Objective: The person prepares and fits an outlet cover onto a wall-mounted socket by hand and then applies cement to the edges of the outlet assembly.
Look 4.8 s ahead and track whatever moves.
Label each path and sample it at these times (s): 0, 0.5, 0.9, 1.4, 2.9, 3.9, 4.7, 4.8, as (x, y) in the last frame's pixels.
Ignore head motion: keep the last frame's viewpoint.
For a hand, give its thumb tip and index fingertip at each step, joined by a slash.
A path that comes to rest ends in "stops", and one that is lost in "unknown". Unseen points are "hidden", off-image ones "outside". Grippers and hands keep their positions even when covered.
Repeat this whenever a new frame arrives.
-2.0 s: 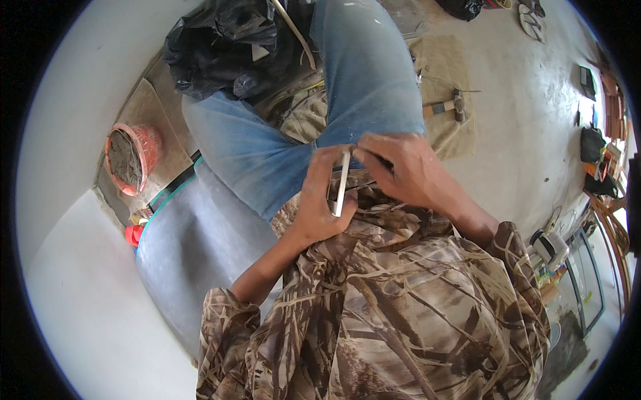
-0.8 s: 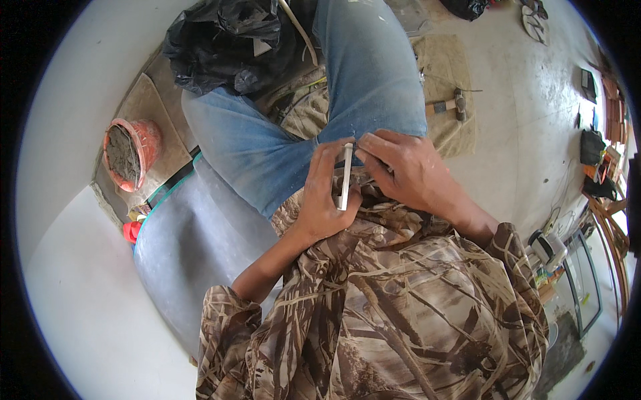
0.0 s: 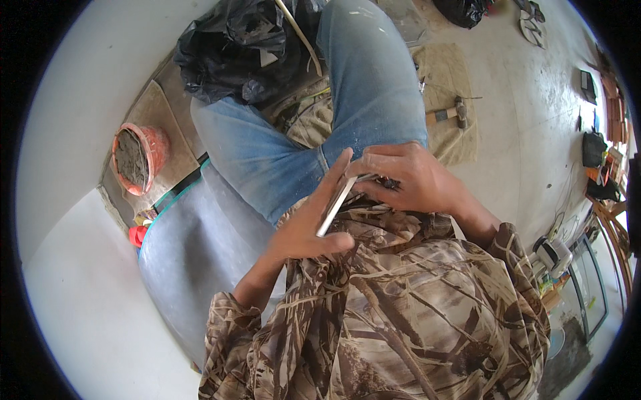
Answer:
white square outlet cover frame: (337, 205) (327, 183) (337, 189) (341, 186) (334, 180) (331, 165) (324, 199) (329, 191)
red-handled utility knife: (386, 182) (384, 174) (383, 168) (395, 192) (394, 209) (363, 139) (355, 210) (360, 179)
left hand: (357, 243)/(347, 159) (339, 222)/(333, 145) (347, 208)/(341, 148) (347, 204)/(346, 148) (350, 198)/(336, 136) (348, 189)/(316, 109) (346, 226)/(340, 156) (346, 211)/(341, 152)
right hand: (363, 189)/(351, 171) (349, 199)/(340, 187) (371, 164)/(372, 156) (368, 210)/(366, 201) (379, 214)/(372, 205) (333, 152)/(340, 87) (358, 212)/(332, 197) (354, 191)/(339, 168)

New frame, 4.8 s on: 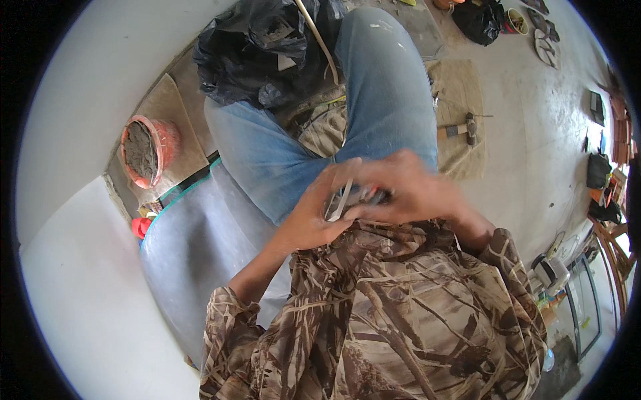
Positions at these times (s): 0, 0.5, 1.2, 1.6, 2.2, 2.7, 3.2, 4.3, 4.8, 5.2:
white square outlet cover frame: (340, 201) (348, 200) stops
red-handled utility knife: (373, 192) (389, 188) (397, 203) (396, 208) (387, 194) (399, 229) (396, 207) (386, 182) (388, 180) (386, 168)
right hand: (366, 203)/(353, 180) (373, 184)/(377, 177) (372, 207)/(375, 199) (371, 212)/(375, 204) (371, 204)/(374, 195) (377, 236)/(376, 225) (373, 222)/(375, 210) (366, 174)/(371, 168) (367, 175)/(372, 170) (368, 165)/(373, 160)

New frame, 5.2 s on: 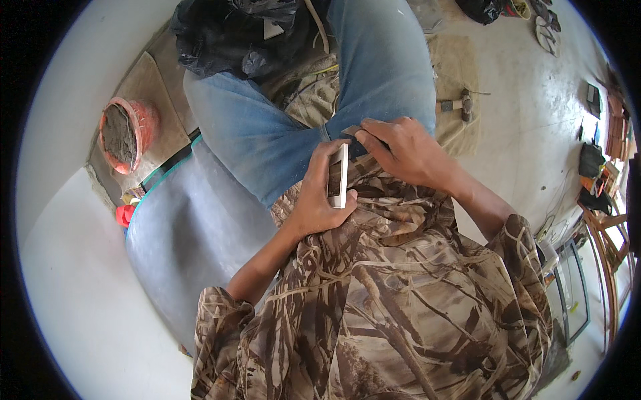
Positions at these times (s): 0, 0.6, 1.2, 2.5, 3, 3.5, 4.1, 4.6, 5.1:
white square outlet cover frame: (342, 176) (340, 177) (340, 189) (340, 189) (339, 190) (339, 187) (337, 186) (336, 186) (337, 181)
red-handled utility knife: (382, 143) (383, 149) (387, 172) (385, 169) (385, 168) (396, 158) (388, 156) (382, 165) (390, 183)
right hand: (362, 139)/(367, 134) (366, 142)/(367, 133) (366, 179)/(354, 139) (366, 173)/(347, 145) (365, 170)/(347, 146) (379, 157)/(375, 147) (366, 158)/(369, 150) (361, 152)/(364, 145) (369, 188)/(366, 177)

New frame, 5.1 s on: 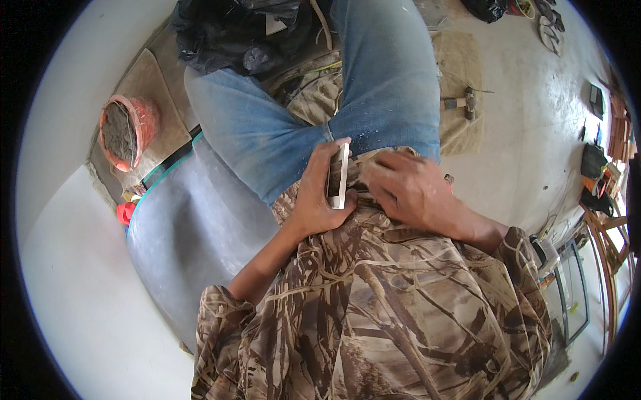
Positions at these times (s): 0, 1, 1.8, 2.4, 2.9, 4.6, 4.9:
white square outlet cover frame: (340, 177) (331, 167) (303, 93) (329, 84) (314, 76) hidden hidden
red-handled utility knife: (398, 181) (423, 153) (474, 131) (474, 131) (474, 131) hidden hidden
left hand: (349, 192)/(346, 142) (346, 182)/(335, 130) (219, 59)/(319, 29) (296, 105)/(327, 100) (285, 106)/(315, 92) unknown
right hand: (373, 185)/(371, 173) (399, 137)/(396, 128) (440, 73)/(444, 54) (347, 48)/(336, 61) (385, 24)/(344, 34) unknown

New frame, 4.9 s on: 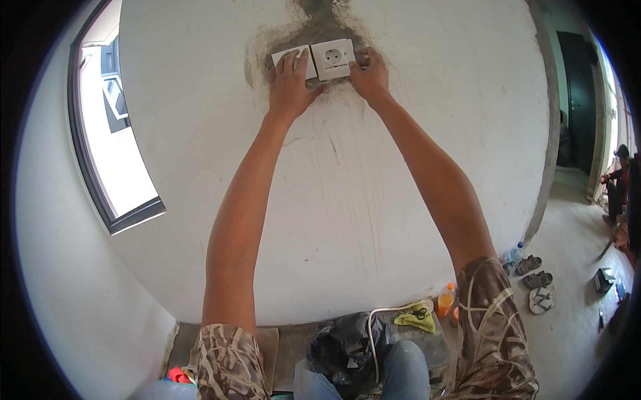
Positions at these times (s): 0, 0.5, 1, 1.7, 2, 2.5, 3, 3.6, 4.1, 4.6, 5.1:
left hand: (325, 85)/(304, 50) (323, 76)/(309, 45) (324, 74)/(308, 44) (324, 73)/(309, 45) (321, 74)/(312, 47) (324, 75)/(321, 58) (323, 75)/(315, 51) (322, 75)/(315, 53) (326, 75)/(317, 54) (330, 73)/(320, 43) (331, 75)/(329, 42)
right hand: (351, 63)/(356, 52) (347, 59)/(352, 48) (346, 57)/(349, 43) (359, 58)/(349, 43) (358, 71)/(348, 52) (353, 67)/(344, 49) (354, 70)/(348, 47) (362, 86)/(349, 66) (368, 91)/(353, 70) (347, 63)/(364, 65) (344, 44)/(358, 48)

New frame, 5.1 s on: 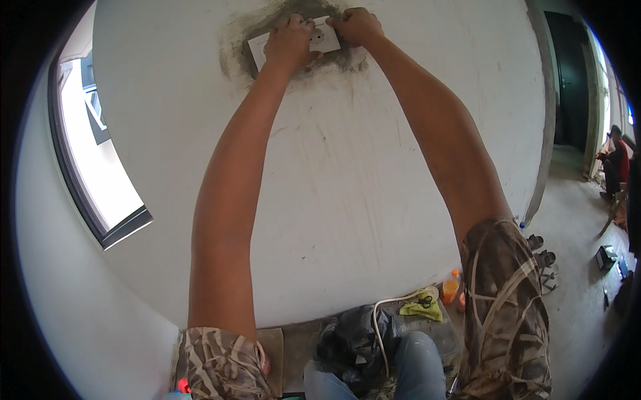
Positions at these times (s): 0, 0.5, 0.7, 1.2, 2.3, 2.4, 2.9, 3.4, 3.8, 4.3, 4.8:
white square outlet cover frame: (319, 35) (314, 30) (310, 21) (281, 2) (253, 83) (276, 86) (266, 88) (255, 90) (246, 92) (256, 88) (257, 90)
red-handled utility knife: hidden hidden hidden hidden hidden hidden outside (463, 392) (499, 325) (388, 55) (357, 40)
left hand: (315, 56)/(310, 21) (317, 53)/(306, 15) (322, 41)/(304, 9) outside (251, 84)/(235, 76) (257, 92)/(245, 84) unknown
right hand: (327, 22)/(343, 26) (327, 34)/(333, 34) (330, 23)/(331, 27) (350, 41)/(338, 26) (446, 313)/(446, 308) (445, 390)/(444, 385) (426, 349)/(410, 352) (453, 397)/(457, 390) (495, 327)/(498, 320) (365, 62)/(364, 51) (340, 48)/(345, 45)

